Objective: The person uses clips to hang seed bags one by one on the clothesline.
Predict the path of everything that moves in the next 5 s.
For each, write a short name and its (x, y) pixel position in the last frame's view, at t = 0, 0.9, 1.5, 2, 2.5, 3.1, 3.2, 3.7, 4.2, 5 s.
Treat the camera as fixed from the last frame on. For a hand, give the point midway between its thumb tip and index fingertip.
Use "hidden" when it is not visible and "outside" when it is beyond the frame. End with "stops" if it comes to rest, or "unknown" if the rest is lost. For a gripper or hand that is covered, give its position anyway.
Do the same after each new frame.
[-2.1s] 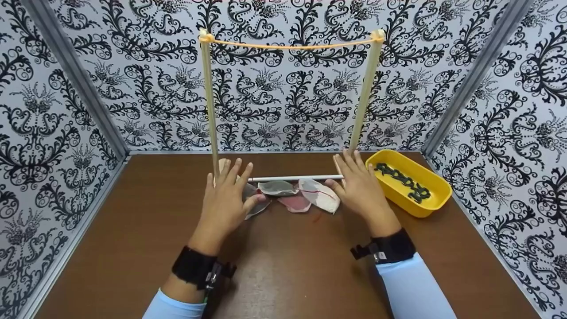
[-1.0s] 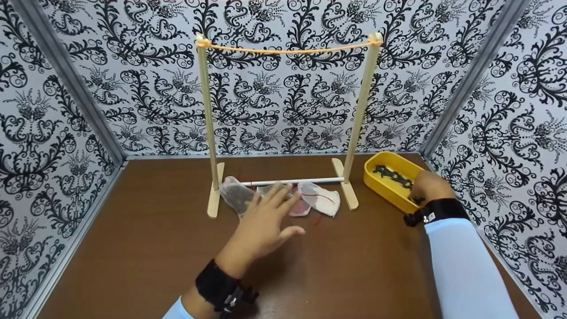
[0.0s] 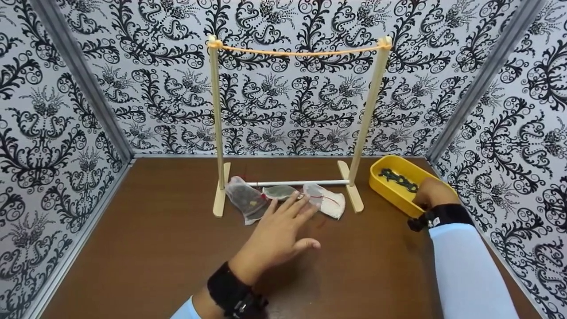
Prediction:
mesh bag of white seeds: (326, 202) (326, 202) (326, 202) (326, 202) (326, 202) (321, 200) (320, 200) (324, 210) (328, 203) (341, 128)
dark green clip: hidden (363, 160) (294, 182) (289, 191) (281, 189) (270, 185) (271, 184) (271, 185) (269, 183) (298, 84)
left hand: (322, 226) (275, 175) (279, 181) (286, 190) (279, 190) (268, 193) (268, 193) (268, 190) (267, 186) (295, 86)
right hand: (423, 209) (363, 164) (295, 186) (292, 195) (316, 188) (328, 196) (326, 197) (325, 201) (329, 187) (349, 117)

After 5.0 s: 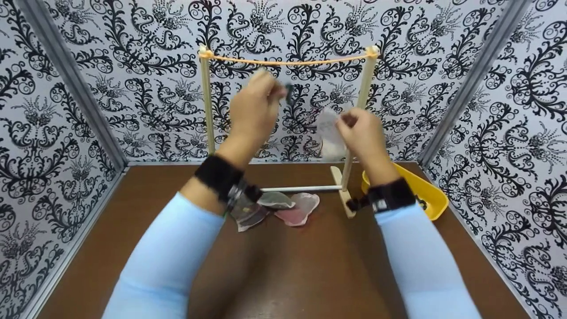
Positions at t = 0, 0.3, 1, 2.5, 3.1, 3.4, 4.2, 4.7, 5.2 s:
mesh bag of white seeds: (330, 135) (333, 106) (330, 103) (327, 111) (317, 122) (309, 121) stops
dark green clip: (287, 92) (305, 68) (315, 59) (315, 90) stops
left hand: (285, 94) (302, 63) (313, 52) (278, 123) (219, 202) (219, 211) (216, 212) stops
right hand: (339, 123) (344, 92) (340, 86) (335, 95) (333, 108) (352, 120) (399, 201) unknown

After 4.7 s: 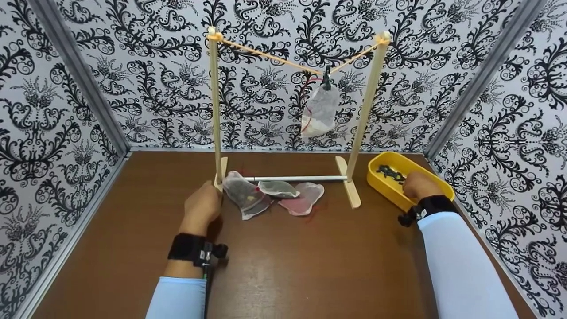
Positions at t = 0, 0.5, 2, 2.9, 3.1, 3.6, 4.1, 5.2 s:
mesh bag of red seeds: (302, 199) (302, 199) (302, 199) (302, 199) (302, 199) (302, 199) (302, 199) (312, 186)
dark green clip: hidden hidden (321, 168) (289, 184) (289, 186) (287, 185) (274, 180) (269, 181)
left hand: (219, 197) (218, 200) (221, 196) (284, 187) (285, 189) (281, 187) (267, 182) (259, 182)

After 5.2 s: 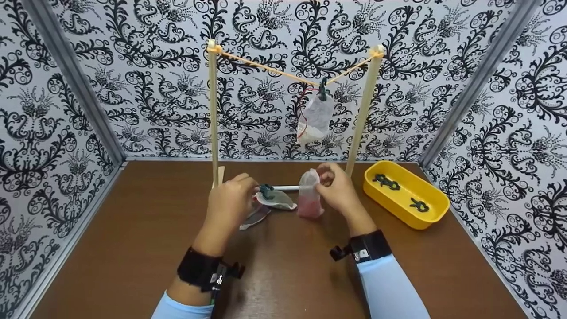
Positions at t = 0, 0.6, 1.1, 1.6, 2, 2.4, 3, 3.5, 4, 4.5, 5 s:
mesh bag of red seeds: (309, 195) (300, 167) (308, 118) (307, 111) (301, 109) (301, 112) (288, 116) stops
dark green clip: (266, 191) (271, 192) (274, 110) (286, 74) (290, 82) (289, 86) stops
left hand: (257, 191) (261, 189) (265, 112) (277, 71) (285, 76) (286, 90) (254, 151) (222, 195) (215, 212) stops
right hand: (318, 181) (312, 150) (315, 102) (311, 92) (306, 89) (305, 93) (326, 92) (390, 120) (401, 178) (420, 212) (416, 212)

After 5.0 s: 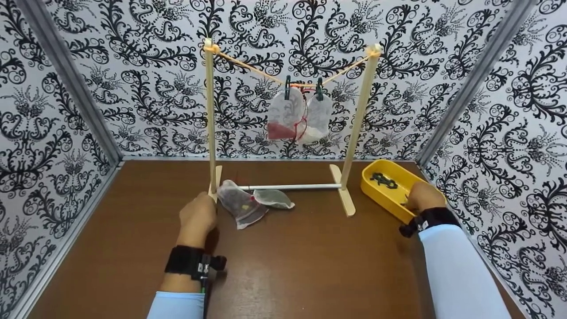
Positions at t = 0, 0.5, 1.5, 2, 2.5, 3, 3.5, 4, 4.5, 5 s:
mesh bag of green seeds: (274, 198) (274, 198) (274, 198) (274, 198) (274, 198) (274, 198) (267, 198) (270, 200) (293, 185) (347, 147)
dark green clip: (407, 200) (399, 169) (282, 179) (273, 190) (268, 193) (263, 189) (258, 187) (258, 187) (258, 186) (276, 132)
left hand: (212, 212) (211, 214) (263, 183) (270, 192) (267, 197) (255, 191) (252, 190) stops
right hand: (414, 211) (399, 173) (287, 177) (279, 189) (277, 191) (278, 203) (276, 206) (275, 199) (301, 181) (353, 143)

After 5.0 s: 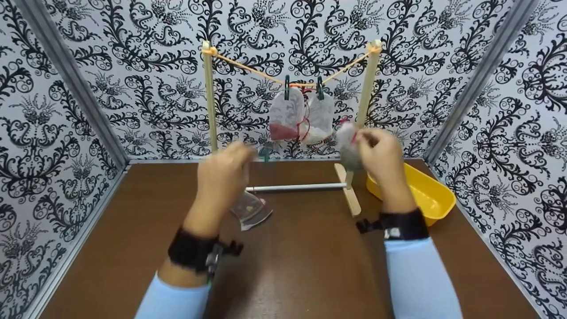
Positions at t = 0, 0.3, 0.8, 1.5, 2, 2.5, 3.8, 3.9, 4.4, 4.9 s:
mesh bag of green seeds: (349, 146) (355, 120) (343, 104) (343, 103) (341, 108) (339, 117) stops
dark green clip: (278, 134) (288, 98) (322, 70) (328, 77) (329, 82) (334, 88) stops
right hand: (356, 142) (365, 109) (353, 94) (348, 88) (348, 93) (348, 104) (395, 183) (395, 187) (404, 197) (400, 191)

